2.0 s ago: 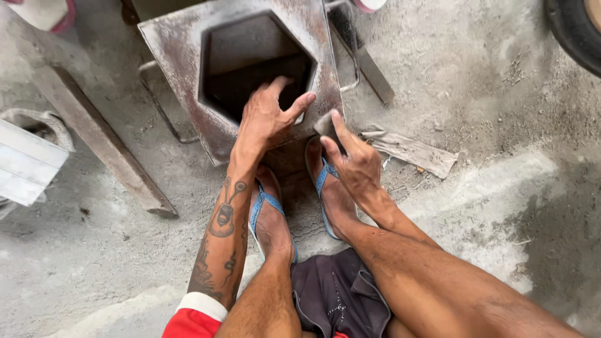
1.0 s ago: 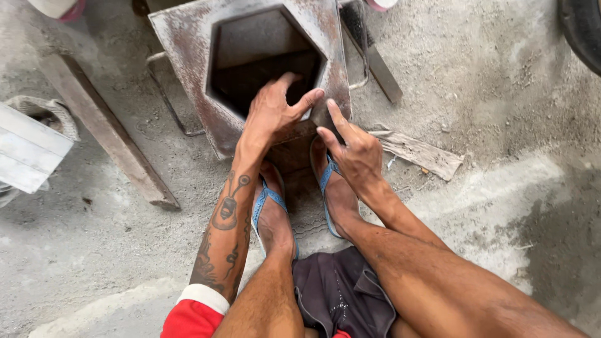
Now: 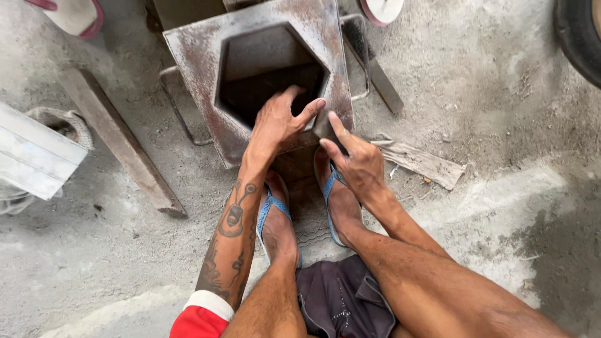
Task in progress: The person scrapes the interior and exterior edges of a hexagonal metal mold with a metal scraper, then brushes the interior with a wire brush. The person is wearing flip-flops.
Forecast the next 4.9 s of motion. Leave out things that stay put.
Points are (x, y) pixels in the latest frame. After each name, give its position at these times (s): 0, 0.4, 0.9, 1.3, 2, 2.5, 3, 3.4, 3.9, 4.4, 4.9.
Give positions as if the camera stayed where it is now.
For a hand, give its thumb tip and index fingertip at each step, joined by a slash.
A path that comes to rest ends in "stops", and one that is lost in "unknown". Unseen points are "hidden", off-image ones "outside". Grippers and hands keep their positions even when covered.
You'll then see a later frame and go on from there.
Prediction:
metal scraper: (331, 133) (335, 136) (358, 127) (341, 130) (336, 144) (330, 139) (326, 138) (327, 147) (319, 145) (328, 141) (330, 143)
left hand: (323, 100)/(308, 92) (317, 94)/(307, 94) (326, 106)/(313, 97) (313, 94)/(306, 97) (313, 97)/(303, 99) (313, 96)/(304, 99) (313, 98)/(303, 96) (310, 99)/(301, 96) (312, 101)/(302, 95) stops
right hand: (322, 143)/(329, 115) (325, 144)/(333, 118) (346, 134)/(357, 108) (331, 136)/(339, 109) (326, 151)/(332, 124) (321, 145)/(329, 119) (316, 147)/(322, 121) (319, 155)/(324, 130) (312, 153)/(315, 128) (320, 150)/(326, 124) (321, 152)/(328, 125)

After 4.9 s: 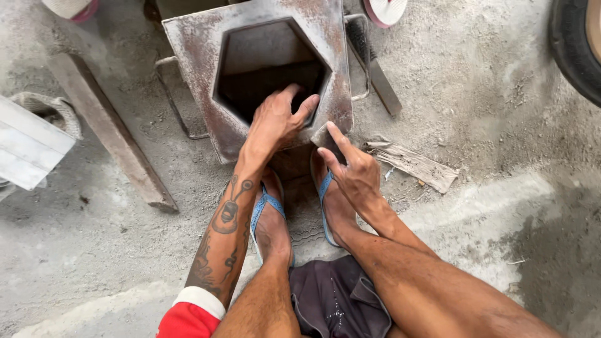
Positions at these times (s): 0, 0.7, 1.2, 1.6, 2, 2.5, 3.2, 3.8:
metal scraper: (330, 144) (329, 132) (334, 132) stops
right hand: (321, 152)/(329, 126) (320, 139)/(327, 114) (323, 140)/(332, 114) (322, 133)/(330, 107) stops

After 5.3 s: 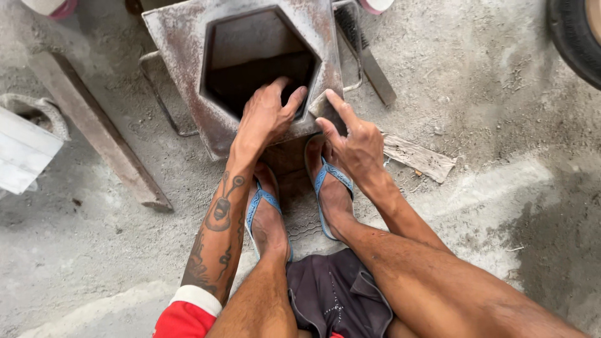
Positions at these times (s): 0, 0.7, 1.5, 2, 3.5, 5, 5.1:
metal scraper: (329, 114) (328, 115) (350, 115) (330, 122) (331, 115) (340, 117) (341, 119)
left hand: (306, 88)/(292, 85) (304, 88)/(292, 85) (322, 101)/(302, 86) (312, 87)/(299, 86) (307, 88)/(295, 88) stops
right hand: (318, 120)/(328, 93) (317, 122)/(327, 94) (341, 120)/(353, 94) (319, 127)/(330, 100) (319, 121)/(333, 95) (333, 122)/(348, 94) (334, 123)/(346, 100)

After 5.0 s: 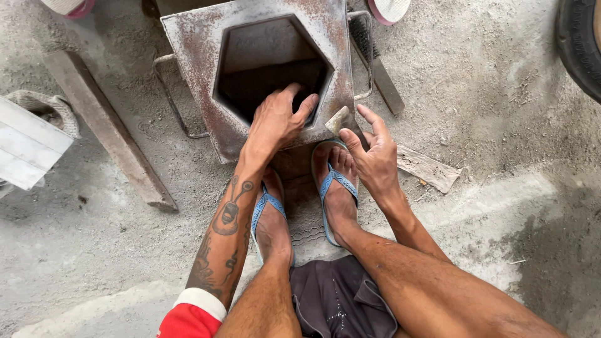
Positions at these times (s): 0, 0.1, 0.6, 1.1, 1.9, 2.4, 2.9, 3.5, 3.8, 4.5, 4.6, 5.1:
metal scraper: (348, 127) (350, 129) (342, 127) (342, 114) (345, 117) (344, 120) (339, 111) (349, 82) (344, 82) stops
left hand: (317, 96)/(303, 92) (317, 96)/(303, 90) (317, 96)/(303, 92) (315, 97)/(302, 93) (319, 93)/(308, 95) (327, 99)/(317, 91) (317, 100)/(315, 107) (330, 115)/(302, 73) stops
right hand: (342, 132)/(357, 104) (342, 132)/(355, 110) (337, 128)/(339, 155) (336, 115)/(352, 145) (336, 116)/(356, 143) (337, 124)/(359, 147) (358, 105)/(355, 107) (356, 64)/(359, 71) (345, 68)/(352, 73) (346, 73)/(349, 79) (349, 69)/(354, 76) (346, 67)/(347, 76)

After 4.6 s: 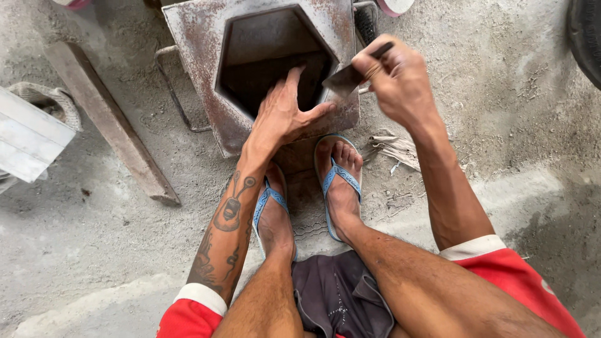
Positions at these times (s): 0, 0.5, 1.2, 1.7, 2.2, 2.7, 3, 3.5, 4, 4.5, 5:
metal scraper: (353, 73) (351, 73) (350, 74) (347, 76) (348, 76) (350, 72) (341, 80) (341, 78) (344, 76) (347, 75) (348, 89)
left hand: (333, 106)/(304, 66) (333, 105)/(304, 64) (334, 105)/(303, 65) (333, 105)/(303, 69) (332, 105)/(302, 68) (334, 105)/(304, 64) (332, 106)/(303, 70) (331, 105)/(302, 70) (336, 118)/(308, 69) (334, 117)/(305, 69) (340, 128)/(313, 69)
right hand: (356, 59)/(361, 66) (353, 57)/(354, 66) (350, 61)/(351, 67) (346, 61)/(350, 69) (348, 63)/(353, 66) (351, 56)/(355, 62) (338, 68)/(345, 75) (336, 67)/(342, 72) (340, 64)/(345, 68) (346, 64)/(350, 71) (348, 75)/(351, 83)

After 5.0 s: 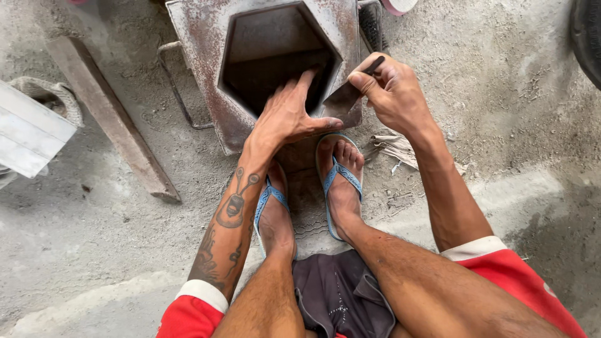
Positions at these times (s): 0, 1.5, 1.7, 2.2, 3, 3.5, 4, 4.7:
metal scraper: (350, 89) (368, 61) (361, 61) (359, 60) (396, 44) (360, 56) (378, 57) (307, 85)
left hand: (342, 128)/(316, 69) (317, 75)/(306, 67) (336, 100)/(306, 68) (335, 99)/(306, 66) (343, 76)/(312, 57) (343, 88)/(314, 61) (345, 89)/(313, 65) (248, 109)/(153, 77)
right hand: (351, 74)/(354, 83) (375, 41)/(380, 49) (364, 41)/(371, 51) (363, 42)/(368, 47) (419, 25)/(417, 33) (367, 36)/(372, 44) (389, 37)/(392, 43) (307, 67)/(311, 73)

